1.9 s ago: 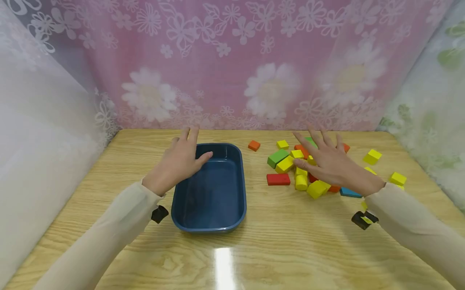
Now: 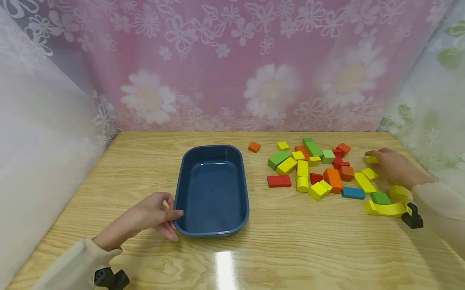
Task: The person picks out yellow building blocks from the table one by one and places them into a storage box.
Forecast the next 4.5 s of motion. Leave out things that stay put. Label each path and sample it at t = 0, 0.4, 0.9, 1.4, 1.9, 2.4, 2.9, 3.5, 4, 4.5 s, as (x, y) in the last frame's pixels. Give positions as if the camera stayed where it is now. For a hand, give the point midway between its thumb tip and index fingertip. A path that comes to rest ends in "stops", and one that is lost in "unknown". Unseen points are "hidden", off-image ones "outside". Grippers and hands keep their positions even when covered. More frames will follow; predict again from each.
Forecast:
yellow cube block: (372, 160) (374, 162) (373, 162) (345, 150) (295, 150) (255, 160) (232, 173) (223, 186) stops
right hand: (370, 163) (372, 166) (371, 165) (344, 151) (294, 152) (255, 163) (232, 176) (224, 188) (224, 189) (222, 185)

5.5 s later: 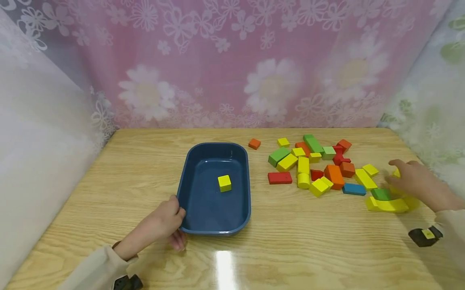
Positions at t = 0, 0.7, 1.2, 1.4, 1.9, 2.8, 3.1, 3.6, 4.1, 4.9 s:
yellow square block: (396, 173) (400, 177) (398, 175) (390, 168) (351, 150) (247, 164) (232, 172) (231, 182) (230, 191) (230, 188)
right hand: (390, 170) (402, 178) (399, 177) (389, 170) (348, 152) (251, 166) (235, 174) (234, 183) (233, 188) (246, 165)

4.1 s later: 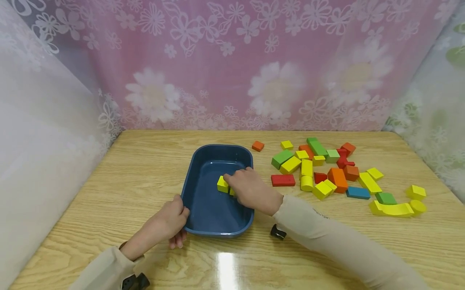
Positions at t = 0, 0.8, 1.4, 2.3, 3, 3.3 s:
right hand: (236, 189) (249, 166) (293, 143) (288, 145) (284, 151) (283, 140)

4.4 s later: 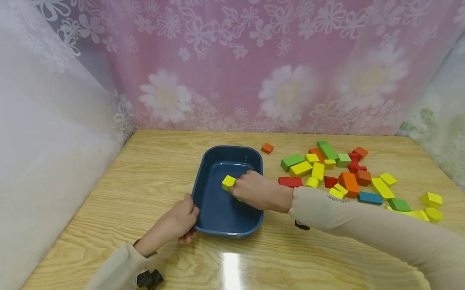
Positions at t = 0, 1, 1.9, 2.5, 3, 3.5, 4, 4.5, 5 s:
yellow cube block: (432, 200) (432, 200) (432, 200) hidden hidden hidden (399, 181) (362, 169) (337, 167)
right hand: (241, 194) (241, 196) (329, 164) (416, 193) unknown

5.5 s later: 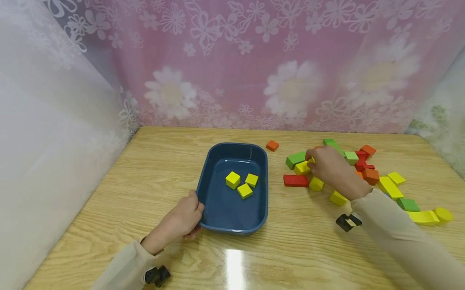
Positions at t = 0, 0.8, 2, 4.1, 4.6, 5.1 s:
yellow cube block: (311, 161) (261, 173) (242, 210) stops
short yellow cylinder block: (443, 215) (443, 215) (443, 215) hidden hidden (434, 206)
right hand: (311, 164) (265, 174) (238, 215) unknown

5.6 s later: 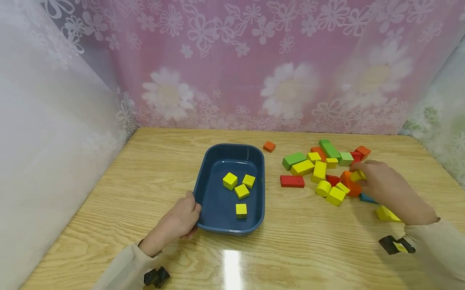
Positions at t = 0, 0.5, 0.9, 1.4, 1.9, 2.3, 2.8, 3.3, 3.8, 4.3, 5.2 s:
short yellow cylinder block: (357, 176) (306, 171) (291, 173) (269, 174) (254, 187) (247, 194) (242, 198) stops
right hand: (355, 179) (308, 175) (292, 176) (271, 176) (255, 190) (249, 195) (246, 199) (246, 198) (257, 179) (311, 168) (320, 172)

